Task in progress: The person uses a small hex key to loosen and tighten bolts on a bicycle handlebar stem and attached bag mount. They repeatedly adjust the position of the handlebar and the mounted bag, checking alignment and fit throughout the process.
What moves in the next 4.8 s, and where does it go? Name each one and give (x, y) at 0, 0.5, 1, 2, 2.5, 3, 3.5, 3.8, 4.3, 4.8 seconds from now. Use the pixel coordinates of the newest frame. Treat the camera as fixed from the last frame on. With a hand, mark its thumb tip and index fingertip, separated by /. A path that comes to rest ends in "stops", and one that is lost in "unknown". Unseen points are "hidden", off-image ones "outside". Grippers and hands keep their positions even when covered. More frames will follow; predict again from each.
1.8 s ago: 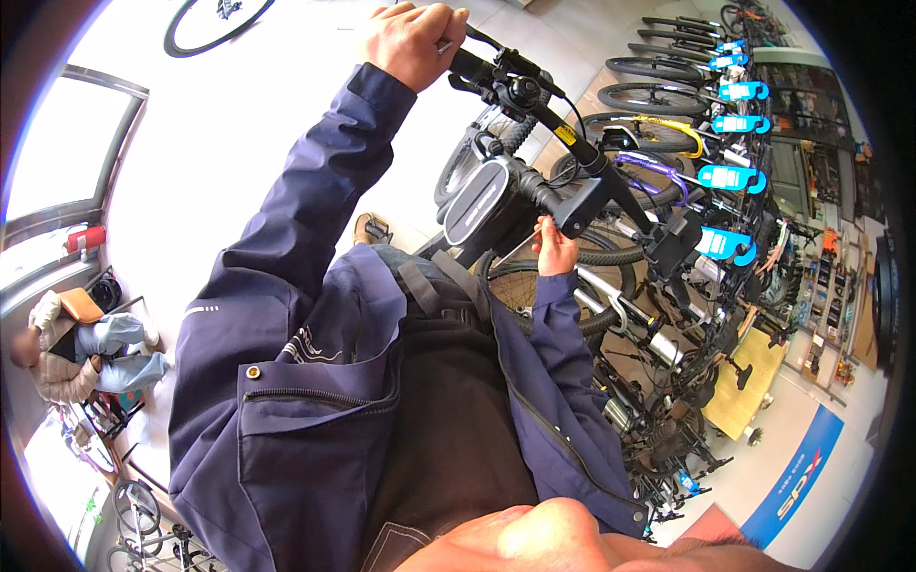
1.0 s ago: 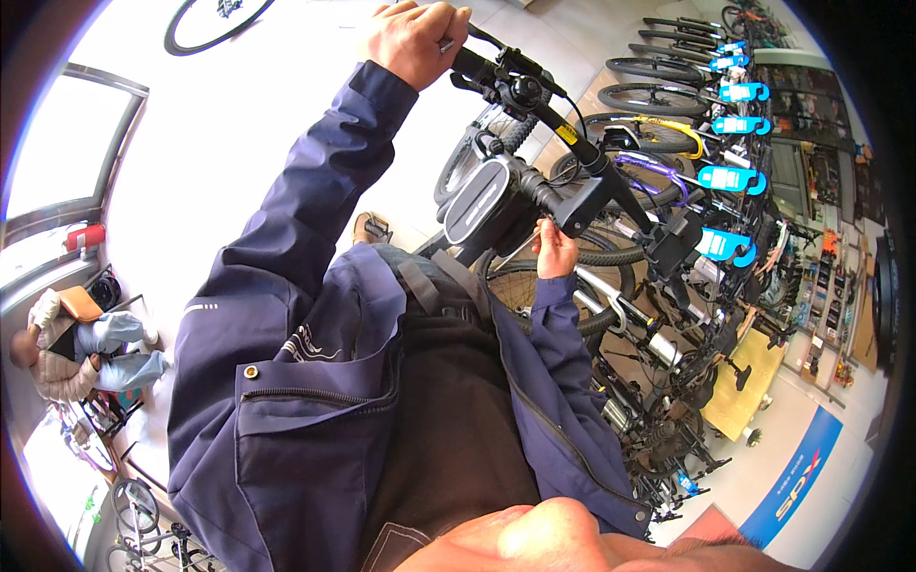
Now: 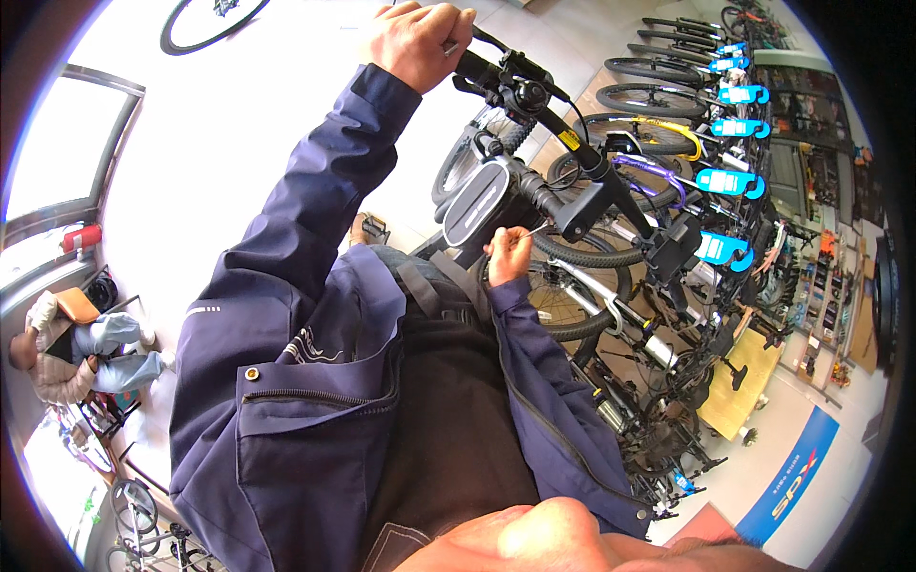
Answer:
long silver hex key: (531, 232) (544, 240) (547, 244) (521, 251) (519, 248) (519, 246) (531, 236) (537, 237) (541, 239) (514, 246)
right hand: (502, 225)/(504, 233) (511, 246)/(521, 253) (520, 257)/(534, 257) (546, 227)/(544, 222) (543, 228)/(541, 223) (544, 225)/(544, 221) (496, 236)/(506, 239) (499, 239)/(515, 245) (503, 255)/(515, 258) (524, 227)/(519, 226)

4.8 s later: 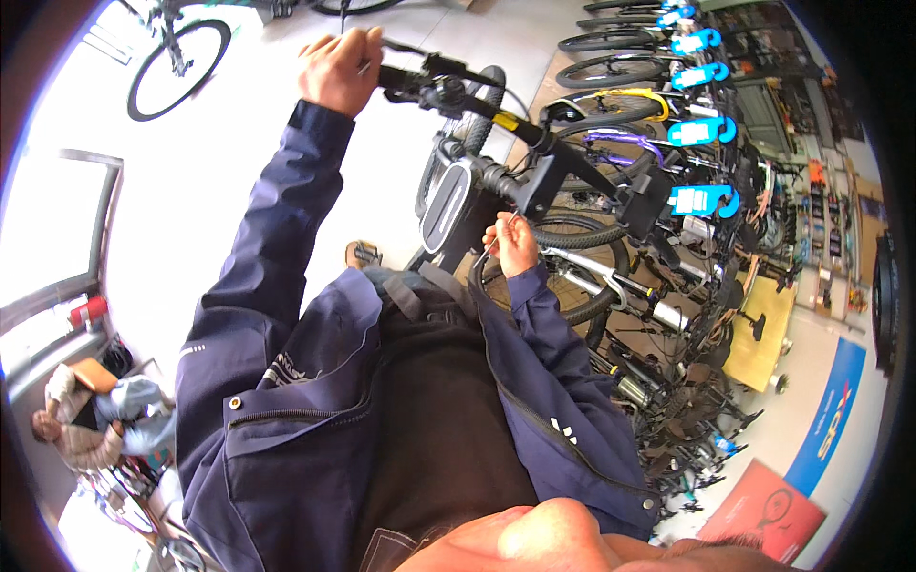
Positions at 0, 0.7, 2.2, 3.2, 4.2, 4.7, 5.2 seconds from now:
black bicycle with frame bag: (532, 196) (516, 187) (534, 199) (530, 201) (514, 189) (531, 207) (531, 202)
long silver hex key: (495, 240) (495, 238) (520, 236) (507, 246) (484, 244) (509, 233) (518, 235)
small silver hex key: (364, 67) (339, 66) (365, 74) (354, 78) (333, 75) (354, 84) (356, 78)
left hand: (381, 33)/(365, 50) (364, 36)/(345, 58) (382, 38)/(362, 59) (374, 44)/(353, 65) (357, 42)/(339, 65) (375, 43)/(355, 64) (377, 37)/(356, 58)
right hand: (501, 220)/(496, 220) (510, 213)/(508, 207) (492, 256)/(505, 254) (520, 214)/(508, 223) (509, 217)/(500, 214) (477, 244)/(493, 242) (482, 256)/(495, 249)

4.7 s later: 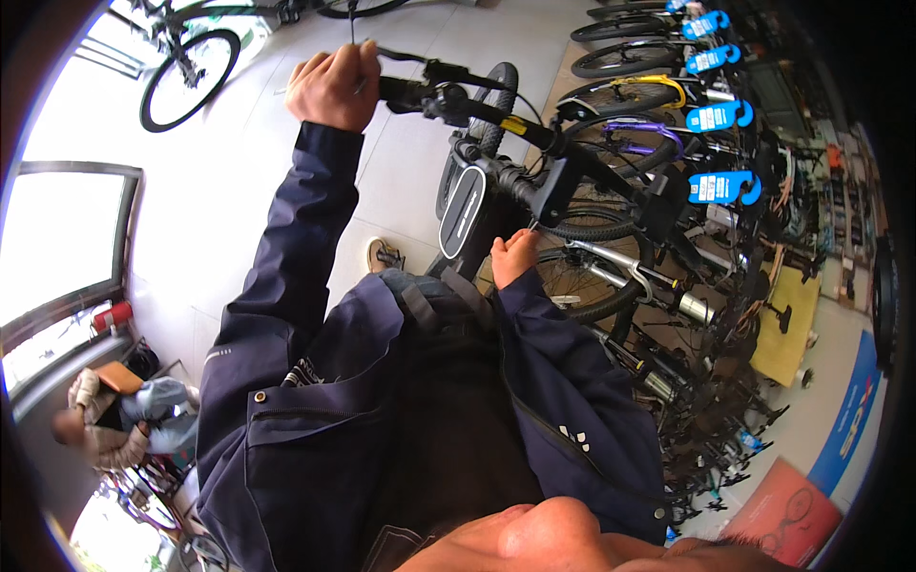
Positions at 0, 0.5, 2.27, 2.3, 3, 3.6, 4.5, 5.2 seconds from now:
black bicycle with frame bag: (548, 200) (547, 195) (530, 167) (530, 167) (530, 167) (530, 167) (533, 160) (536, 151)
long silver hex key: (530, 227) (538, 229) (498, 243) (492, 240) (468, 225) (462, 216) hidden hidden
small silver hex key: (359, 86) (361, 80) hidden hidden hidden hidden (362, 25) (379, 21)
left hand: (376, 44)/(359, 66) (378, 38)/(359, 60) (456, 213)/(480, 206) (470, 227)/(493, 217) (463, 207)/(479, 211) (447, 207)/(464, 211) (368, 40)/(358, 41) (381, 32)/(380, 30)
right hand: (497, 240)/(514, 237) (503, 251)/(516, 244) (493, 258)/(497, 246) (486, 256)/(492, 243) (462, 233)/(468, 223) (465, 223)/(473, 221) (673, 199)/(674, 188) (642, 225)/(674, 182)

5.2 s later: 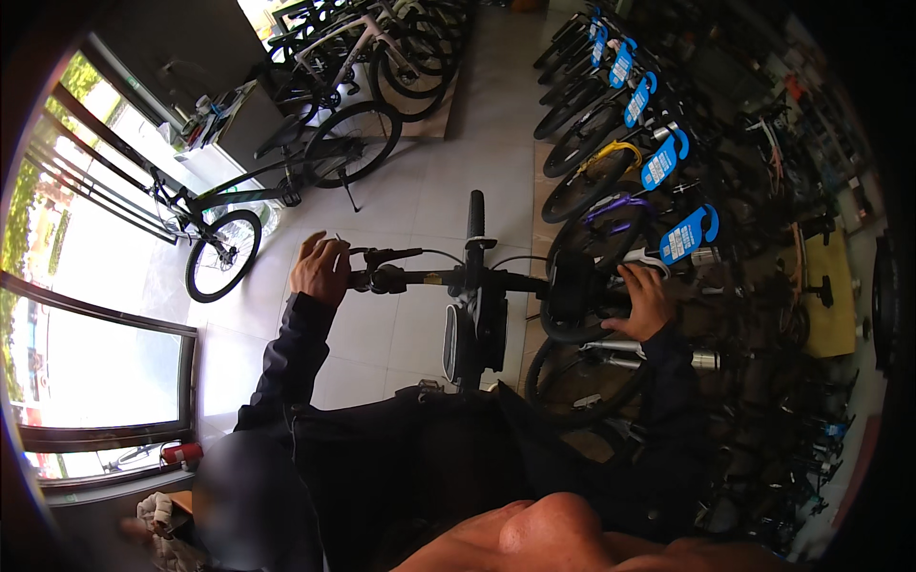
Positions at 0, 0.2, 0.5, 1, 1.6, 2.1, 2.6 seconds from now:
right hand: (608, 319)/(622, 267) (615, 307)/(621, 262) (610, 304)/(613, 268) (610, 300)/(616, 270) (623, 295)/(634, 268) (514, 360)/(513, 334) (495, 339)/(493, 336)

